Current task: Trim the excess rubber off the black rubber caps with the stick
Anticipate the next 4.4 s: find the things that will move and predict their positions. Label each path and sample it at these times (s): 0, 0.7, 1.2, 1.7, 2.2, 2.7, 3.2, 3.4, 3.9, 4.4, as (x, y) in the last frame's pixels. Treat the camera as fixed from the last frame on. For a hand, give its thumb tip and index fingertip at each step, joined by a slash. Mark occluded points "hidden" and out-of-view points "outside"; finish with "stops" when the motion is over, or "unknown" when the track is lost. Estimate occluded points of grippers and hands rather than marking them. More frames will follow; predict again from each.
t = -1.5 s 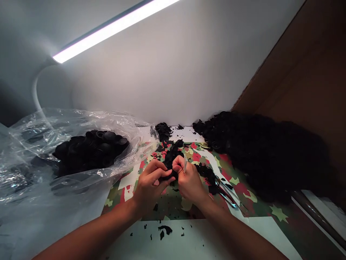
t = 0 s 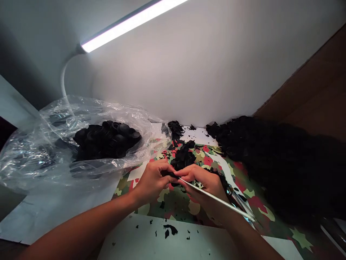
white flat stick: (214, 198) (217, 177) (206, 168) (211, 163) (219, 156) (220, 161) (233, 171) (227, 179) (221, 191) (209, 181)
black rubber cap: (170, 176) (173, 177) (176, 174) (177, 172) (173, 173) (175, 172) (175, 164) (177, 165) (177, 170) (179, 172)
left hand: (178, 178)/(178, 179) (181, 184)/(180, 182) (178, 176)/(177, 172) (177, 170)/(178, 167) (167, 163)/(178, 165) (174, 162)/(181, 164) (175, 164)/(179, 155) (175, 163)/(179, 157) (177, 164)/(174, 165) (181, 172)/(180, 169)
right hand: (182, 178)/(183, 190) (193, 163)/(192, 169) (186, 169)/(185, 178) (185, 168)/(186, 181) (205, 151)/(198, 157) (207, 157)/(198, 172) (223, 159)/(196, 172) (198, 167)/(192, 164) (188, 174)/(191, 185) (198, 162)/(193, 164)

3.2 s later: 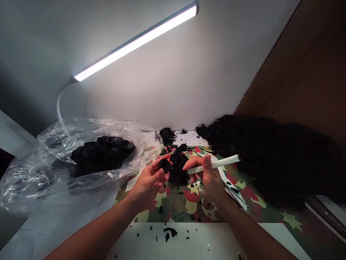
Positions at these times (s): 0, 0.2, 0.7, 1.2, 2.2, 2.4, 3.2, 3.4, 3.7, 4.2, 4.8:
white flat stick: (213, 165) (209, 173) (205, 184) (198, 178) (205, 184) (204, 185) (212, 188) (214, 166) (207, 172) (200, 167) (196, 170)
black rubber cap: (165, 166) (167, 167) (168, 172) (169, 173) (167, 169) (167, 169) (167, 168) (165, 166) hidden hidden hidden
left hand: (164, 166)/(169, 158) (165, 165)/(169, 160) (166, 166)/(165, 169) (170, 173)/(170, 171) (168, 171)/(170, 161) (168, 172)/(171, 161) (167, 171)/(171, 160) (164, 170)/(168, 155) (107, 144)/(110, 134) (176, 168)/(172, 169) (179, 172)/(175, 170)
right hand: (204, 155)/(185, 171) (184, 166)/(180, 165) (177, 174)/(181, 183) (187, 163)/(183, 165) (177, 175)/(180, 184) (176, 175)/(179, 185) (186, 166)/(184, 173) (188, 166)/(192, 173) (193, 179)/(197, 185) (182, 166)/(186, 173) (183, 168)/(190, 175)

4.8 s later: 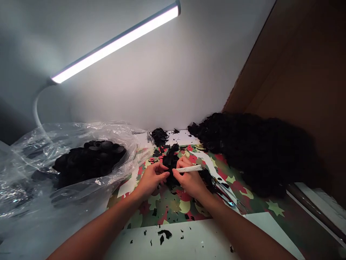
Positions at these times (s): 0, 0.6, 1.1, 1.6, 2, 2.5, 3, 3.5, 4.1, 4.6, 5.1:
white flat stick: (188, 169) (185, 173) (191, 170) (196, 181) (193, 184) (191, 166) (201, 178) (185, 190) (204, 166) (197, 177) (195, 188)
black rubber cap: (169, 170) (169, 170) (165, 165) (164, 166) (164, 165) (169, 169) (164, 165) (163, 166) (159, 167) (162, 164) (160, 168)
left hand: (172, 173)/(168, 171) (167, 170)/(164, 163) (158, 164)/(160, 156) (163, 166)/(159, 162) (166, 169)/(160, 166) (168, 171)/(163, 164) (164, 166)/(160, 159) (167, 169)/(162, 163) (156, 161)/(158, 160) (165, 167)/(159, 161) (164, 167)/(168, 163)
right hand: (175, 168)/(182, 174) (178, 169)/(181, 174) (179, 169)/(183, 174) (173, 168)/(177, 177) (172, 169)/(174, 177) (184, 159)/(183, 165) (176, 164)/(181, 174) (173, 167)/(169, 169) (180, 159)/(186, 169) (173, 169)/(178, 177) (173, 172)/(175, 178)

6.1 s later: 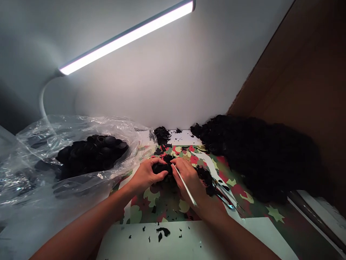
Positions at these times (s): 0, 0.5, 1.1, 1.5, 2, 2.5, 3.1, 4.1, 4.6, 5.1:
white flat stick: (184, 183) (210, 168) (192, 195) (200, 172) (198, 177) (175, 186) (172, 183) (186, 162) (192, 170) (196, 161)
black rubber cap: (162, 168) (163, 164) (162, 167) (164, 168) (164, 163) (165, 172) (164, 171) (167, 175) (164, 170) (168, 170)
left hand: (167, 173)/(167, 168) (168, 169)/(168, 160) (169, 172)/(169, 161) (171, 173)/(170, 165) (166, 166)/(167, 158) (172, 176)/(169, 171) (169, 175)/(169, 168) (172, 181)/(171, 176) (169, 175)/(169, 165) (169, 171)/(169, 164)
right hand: (174, 165)/(170, 168) (187, 159)/(190, 168) (176, 171)/(174, 178) (182, 162)/(180, 166) (185, 161)/(177, 159) (174, 169)/(177, 173) (175, 169)/(174, 172) (189, 159)/(187, 163) (178, 162)/(178, 173) (175, 164)/(178, 173)

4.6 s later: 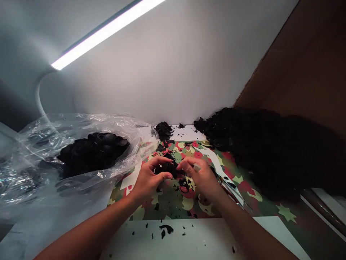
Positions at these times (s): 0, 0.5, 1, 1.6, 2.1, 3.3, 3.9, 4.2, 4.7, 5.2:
white flat stick: (196, 168) (200, 159) (171, 193) (179, 179) (171, 188) (173, 177) (190, 159) (192, 168) (197, 165) (195, 169)
black rubber cap: (167, 168) (171, 169) (169, 164) (171, 167) (167, 172) (168, 174) (167, 179) (166, 175) stops
left hand: (172, 173)/(171, 163) (171, 169)/(171, 162) (170, 163)/(163, 165) (168, 171)/(171, 163) (172, 178)/(173, 172) (173, 181)/(173, 182) (174, 186)/(172, 177) (173, 180)/(170, 171) (169, 177)/(169, 166) (173, 178)/(171, 167)
right hand: (180, 160)/(181, 171) (178, 162)/(180, 171) (171, 171)/(172, 179) (176, 167)/(169, 158) (183, 172)/(175, 176) (181, 177)/(174, 178) (183, 159)/(185, 165) (175, 168)/(178, 181) stops

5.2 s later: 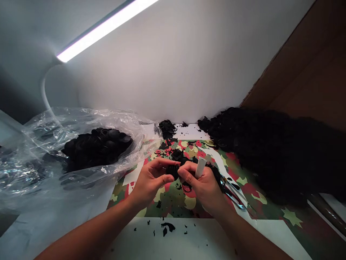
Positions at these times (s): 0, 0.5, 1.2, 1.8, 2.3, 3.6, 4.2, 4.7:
white flat stick: (200, 168) (219, 176) (215, 198) (203, 210) (216, 187) (217, 181) (211, 192) (207, 200)
left hand: (177, 177)/(176, 165) (172, 173)/(173, 172) (168, 174)/(173, 173) (171, 173)/(172, 172) (171, 173)/(172, 172) (172, 169)/(171, 169) (172, 174)/(172, 173) (173, 173)/(173, 173)
right hand: (180, 167)/(181, 180) (198, 163)/(185, 165) (179, 179)/(180, 185) (179, 177)/(175, 183) (180, 177)/(182, 184) (184, 167)/(186, 174) (179, 178)/(180, 184) (179, 178)/(177, 184)

